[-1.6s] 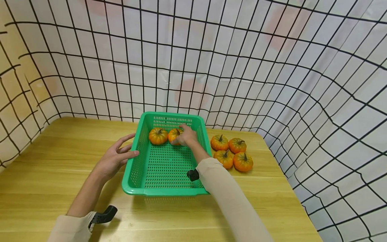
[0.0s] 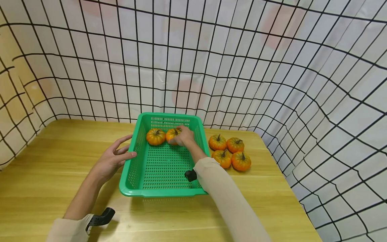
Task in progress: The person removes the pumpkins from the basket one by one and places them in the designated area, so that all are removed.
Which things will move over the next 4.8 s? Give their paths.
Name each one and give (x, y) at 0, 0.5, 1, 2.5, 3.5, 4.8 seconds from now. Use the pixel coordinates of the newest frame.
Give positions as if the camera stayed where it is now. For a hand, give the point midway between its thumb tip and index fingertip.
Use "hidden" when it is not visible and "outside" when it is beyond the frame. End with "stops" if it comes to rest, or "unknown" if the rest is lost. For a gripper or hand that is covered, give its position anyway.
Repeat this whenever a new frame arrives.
small orange pumpkin: (174, 137) (173, 134) (174, 130) (193, 127) (215, 139) (228, 166)
right hand: (176, 134) (175, 132) (176, 128) (194, 125) (216, 138) (228, 165)

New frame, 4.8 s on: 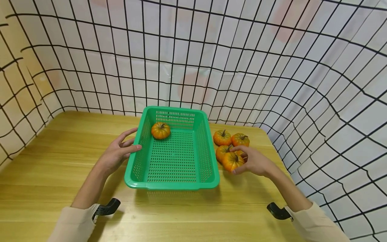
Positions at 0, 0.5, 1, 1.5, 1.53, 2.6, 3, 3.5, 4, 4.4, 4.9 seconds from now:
small orange pumpkin: (233, 162) (233, 170) (232, 173) stops
right hand: (233, 161) (233, 168) (232, 172) (232, 173) (232, 173) (232, 172) (233, 165) (230, 150) (219, 136) (210, 130) (194, 124)

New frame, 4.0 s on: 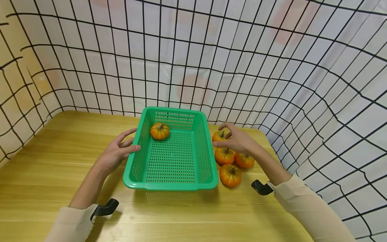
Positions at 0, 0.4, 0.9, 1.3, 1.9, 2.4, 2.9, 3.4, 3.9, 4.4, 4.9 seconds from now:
right hand: (218, 137) (210, 130) (193, 125) (178, 122) (166, 119) (163, 121) (163, 122) (162, 125) (162, 126) (164, 128) (164, 129)

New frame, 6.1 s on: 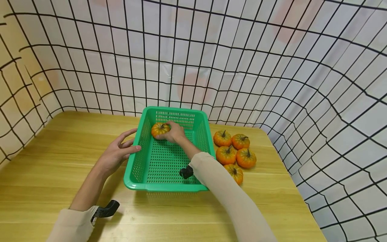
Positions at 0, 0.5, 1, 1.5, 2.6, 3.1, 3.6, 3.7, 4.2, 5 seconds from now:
small orange pumpkin: (160, 131) (160, 131) (159, 127) (160, 122) (170, 118) (179, 120) (190, 123) (192, 123) (204, 127) (226, 137)
right hand: (165, 129) (165, 129) (163, 126) (164, 121) (174, 117) (182, 119) (193, 122) (196, 122) (208, 126) (231, 134)

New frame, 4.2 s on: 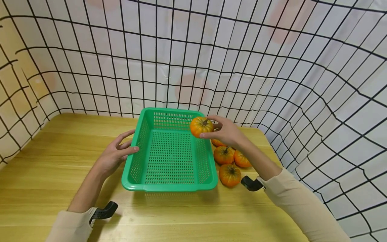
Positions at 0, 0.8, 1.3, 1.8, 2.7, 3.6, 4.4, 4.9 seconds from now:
small orange pumpkin: (201, 127) (223, 136) (236, 145) (245, 156) (251, 170) (252, 177) stops
right hand: (205, 126) (228, 134) (241, 143) (249, 153) (256, 168) (255, 174) stops

